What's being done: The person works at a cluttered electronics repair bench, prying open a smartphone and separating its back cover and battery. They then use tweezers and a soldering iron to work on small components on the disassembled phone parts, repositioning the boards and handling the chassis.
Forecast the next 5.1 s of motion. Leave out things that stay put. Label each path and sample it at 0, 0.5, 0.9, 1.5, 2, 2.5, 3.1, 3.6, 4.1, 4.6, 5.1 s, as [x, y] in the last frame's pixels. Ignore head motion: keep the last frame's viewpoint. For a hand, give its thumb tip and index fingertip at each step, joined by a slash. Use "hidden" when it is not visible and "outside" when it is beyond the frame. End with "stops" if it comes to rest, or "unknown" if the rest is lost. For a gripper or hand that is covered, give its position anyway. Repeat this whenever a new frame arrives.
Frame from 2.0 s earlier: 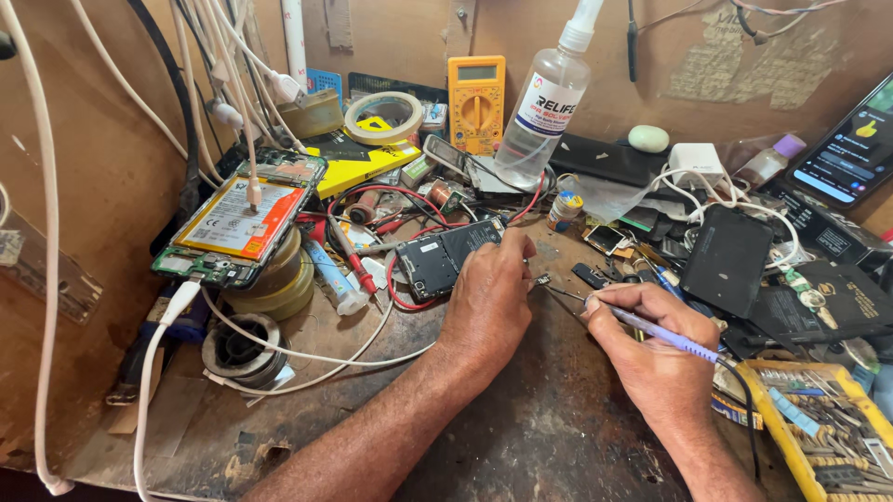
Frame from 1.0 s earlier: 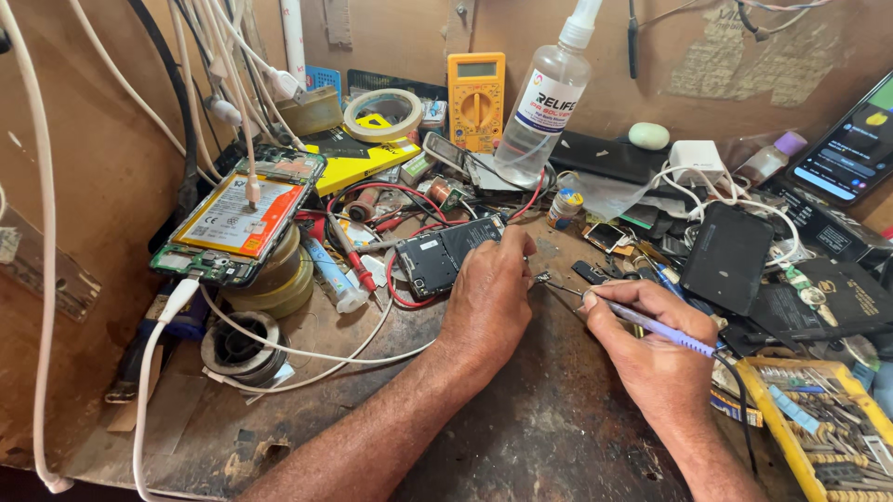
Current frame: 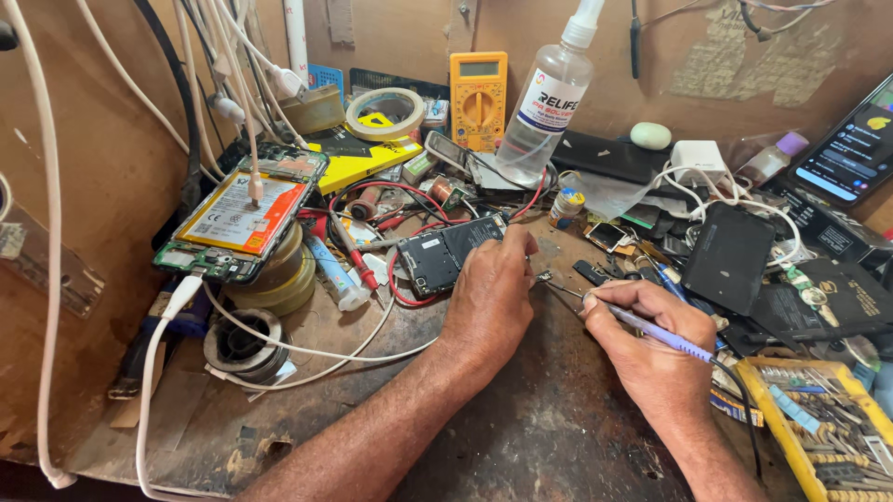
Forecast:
purple soldering iron: [645, 326] [650, 322] [647, 326] [646, 323] [647, 322] [649, 323] [670, 316] [670, 315] [667, 315] [669, 319] [692, 329]
small circuit board: [541, 278] [541, 276] [541, 278] [541, 275] [541, 276] [544, 276] [544, 276] [541, 277] [544, 282] [545, 285] [552, 295]
left hand: [524, 277]/[525, 249] [527, 275]/[525, 245] [527, 279]/[526, 249] [527, 278]/[526, 247] [527, 277]/[526, 247] [527, 276]/[528, 248] [528, 277]/[528, 246] [523, 283]/[527, 243] [521, 286]/[538, 241] [522, 291]/[543, 251] [529, 300]/[547, 267]
right hand: [589, 306]/[594, 297] [592, 300]/[597, 291] [589, 305]/[594, 296] [591, 302]/[596, 293] [592, 302]/[596, 293] [592, 304]/[597, 295] [617, 291]/[624, 283] [617, 286]/[625, 279] [616, 287]/[621, 278] [620, 291]/[627, 282] [633, 294]/[649, 287]

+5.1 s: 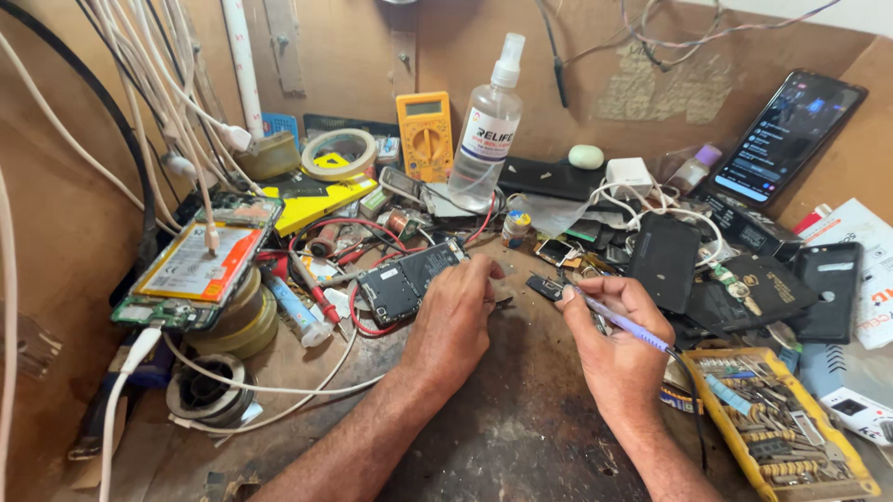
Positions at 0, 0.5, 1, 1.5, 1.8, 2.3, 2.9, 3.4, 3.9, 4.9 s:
purple soldering iron: [617, 318] [814, 331] outside outside outside outside hidden hidden hidden hidden
small circuit board: [502, 301] [488, 301] [472, 314] [473, 313] [470, 311] [464, 310] [480, 297] [476, 258] [488, 250] [496, 253]
left hand: [484, 308]/[495, 278] [471, 307]/[483, 289] [456, 316]/[460, 289] [456, 313]/[460, 288] [451, 313]/[458, 284] [447, 315]/[455, 274] [464, 304]/[463, 260] [468, 260]/[453, 229] [468, 243]/[458, 219] [477, 248]/[469, 227]
right hand: [567, 294]/[580, 286] [741, 290]/[751, 279] outside outside outside/[879, 464] outside/[858, 467] [791, 352]/[761, 359] [482, 246]/[479, 252] [508, 253]/[501, 247] [510, 256]/[504, 240]

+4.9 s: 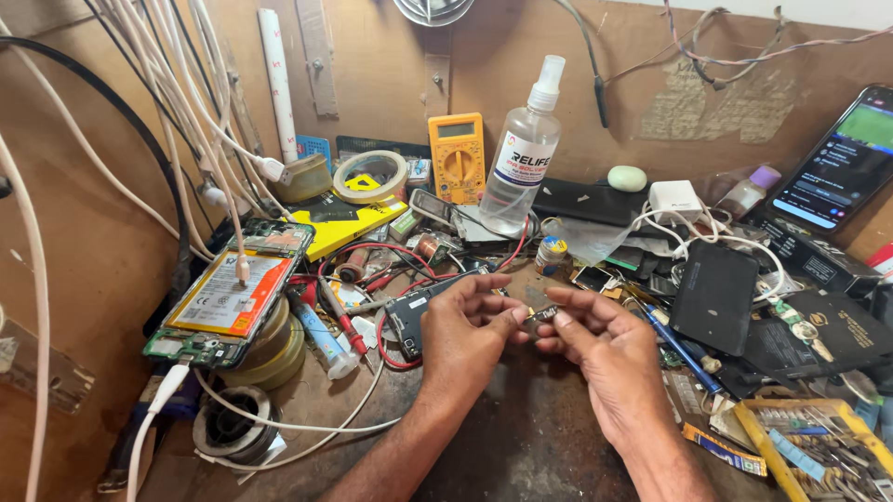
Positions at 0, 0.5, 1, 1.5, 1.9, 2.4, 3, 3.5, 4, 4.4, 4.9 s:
small circuit board: [543, 315] [537, 324] [537, 334] [534, 339] [530, 343] [530, 341] [555, 335] [563, 336] [578, 332] [559, 334] [554, 338]
opened black smartphone: [426, 308] [426, 308] [426, 308] [426, 308] [426, 308] [426, 308] [472, 328] [469, 337] [514, 364] stops
left hand: [520, 310]/[510, 282] [512, 317]/[504, 286] [518, 327]/[512, 305] [511, 325]/[512, 325] [503, 324]/[517, 322] [511, 331]/[520, 321] [499, 353]/[467, 283] [495, 370]/[464, 286] [536, 407]/[525, 317] stops
right hand: [559, 319]/[551, 298] [551, 333]/[544, 306] [555, 344]/[544, 338] [558, 336]/[540, 344] [551, 343]/[544, 362] [547, 342]/[542, 358] [566, 346]/[566, 347] [573, 349]/[573, 349] [588, 348]/[588, 342] [569, 343]/[570, 338] [567, 344]/[566, 342]

